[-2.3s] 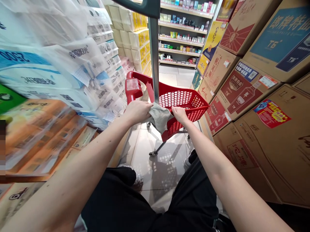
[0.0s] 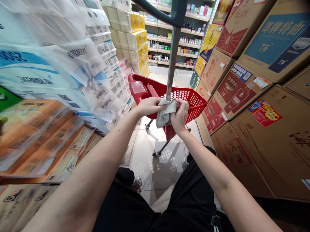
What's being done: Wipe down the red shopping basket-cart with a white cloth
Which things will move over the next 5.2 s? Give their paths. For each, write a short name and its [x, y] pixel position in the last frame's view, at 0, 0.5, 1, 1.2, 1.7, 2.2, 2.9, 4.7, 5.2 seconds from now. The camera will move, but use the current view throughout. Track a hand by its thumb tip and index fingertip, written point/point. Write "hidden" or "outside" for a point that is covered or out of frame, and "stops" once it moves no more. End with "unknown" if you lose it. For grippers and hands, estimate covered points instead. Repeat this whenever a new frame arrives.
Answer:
white cloth: [165, 112] [163, 111] [160, 110] [161, 101] [173, 105] [176, 103] [180, 100] [182, 100] [187, 102]
left hand: [167, 108]/[166, 108] [165, 102]/[163, 106] [144, 93]/[149, 97] [147, 94]/[150, 98] [149, 98]/[150, 109] [150, 99]/[152, 112] [159, 100]/[164, 111] [152, 93]/[153, 98] [153, 95]/[154, 101]
right hand: [174, 106]/[174, 101] [168, 109]/[167, 105] [163, 106]/[163, 103] [165, 94]/[167, 89] [170, 92]/[164, 90] unknown

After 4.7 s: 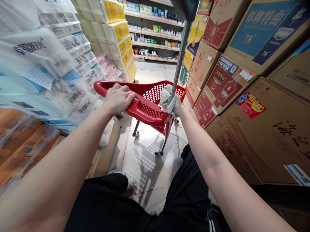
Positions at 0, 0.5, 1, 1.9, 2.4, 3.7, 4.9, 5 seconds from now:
red shopping cart: [150, 103] [146, 104] [151, 104] [152, 103] [151, 103] [148, 102] [144, 103] [144, 103]
white cloth: [168, 99] [172, 101] [166, 111] [169, 107] [166, 105] [182, 102] [155, 99] [154, 99]
left hand: [133, 94]/[136, 98] [134, 95]/[137, 101] [140, 93]/[143, 99] [144, 93]/[146, 97] [137, 92]/[134, 96] [140, 94]/[138, 99] unknown
right hand: [170, 83]/[166, 97] [180, 97]/[169, 100] [165, 112]/[165, 106] [156, 105]/[163, 105] [162, 106]/[167, 108] [154, 101]/[160, 95] [151, 100]/[151, 90] [150, 101]/[151, 90]

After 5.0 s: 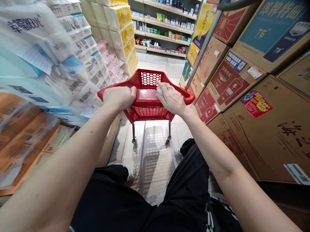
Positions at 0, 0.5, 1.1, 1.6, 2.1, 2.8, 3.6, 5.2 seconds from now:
red shopping cart: [149, 95] [150, 96] [153, 96] [155, 95] [154, 96] [154, 96] [156, 96] [145, 100]
white cloth: [161, 91] [174, 108] [155, 86] [155, 86] [152, 89] [158, 96] [157, 91] [149, 96]
left hand: [134, 88]/[129, 96] [134, 90]/[130, 97] [141, 87]/[136, 95] [141, 86]/[136, 93] [140, 87]/[137, 93] [139, 87]/[135, 95] [138, 95]/[131, 102] [130, 98]/[126, 103]
right hand: [157, 92]/[157, 82] [148, 84]/[153, 90] [153, 85]/[154, 88] [152, 84]/[155, 91] [148, 86]/[151, 89] [157, 100]/[153, 95] [155, 92]/[153, 89] [145, 100]/[146, 93]

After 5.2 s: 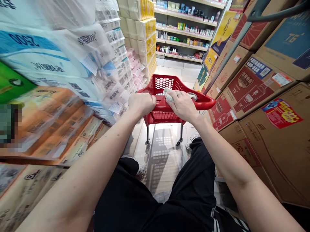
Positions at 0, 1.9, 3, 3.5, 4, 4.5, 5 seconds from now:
white cloth: [170, 96] [192, 96] [191, 101] [191, 99] [185, 100] [194, 97] [176, 89]
left hand: [153, 97]/[148, 101] [155, 95]/[149, 99] [153, 94]/[147, 99] [153, 93]/[147, 97] [154, 93]/[148, 98] [156, 94]/[150, 99] [160, 94]/[153, 98]
right hand: [167, 98]/[168, 93] [191, 97]/[193, 93] [192, 100]/[191, 100] [180, 109]/[179, 97] [175, 111]/[171, 100] [189, 101]/[188, 91] [172, 87]/[174, 89]

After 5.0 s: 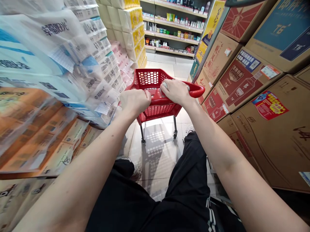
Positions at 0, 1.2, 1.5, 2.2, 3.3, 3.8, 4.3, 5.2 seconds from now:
white cloth: [166, 86] [157, 86] [167, 86] [182, 86] [179, 91] [191, 94] [183, 93] [172, 85]
left hand: [148, 92]/[142, 96] [150, 89]/[144, 95] [151, 88]/[145, 95] [152, 89]/[145, 95] [151, 90]/[145, 95] [153, 92]/[146, 97] [152, 91]/[146, 96] [155, 92]/[149, 97]
right hand: [161, 84]/[164, 86] [151, 85]/[155, 91] [165, 79]/[167, 87] [185, 80]/[184, 87] [182, 91]/[178, 88] [185, 99]/[185, 89] [174, 98]/[174, 88] [166, 83]/[169, 90]

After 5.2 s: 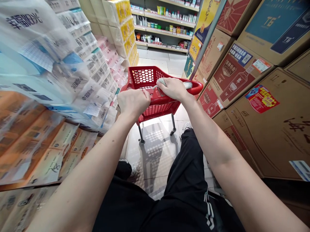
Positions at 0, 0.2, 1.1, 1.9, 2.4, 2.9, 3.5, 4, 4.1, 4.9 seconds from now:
red shopping cart: [153, 92] [153, 93] [157, 93] [157, 93] [156, 95] [154, 97] stops
white cloth: [164, 82] [159, 82] [161, 84] [168, 85] [172, 85] [168, 96] [186, 95] [196, 84] [196, 84] [193, 83]
left hand: [145, 91]/[139, 96] [146, 91]/[140, 96] [154, 92]/[148, 98] [145, 94]/[145, 99] [146, 96]/[148, 107] [156, 106]/[149, 103] [160, 110]/[152, 109] [163, 109]/[154, 108] stops

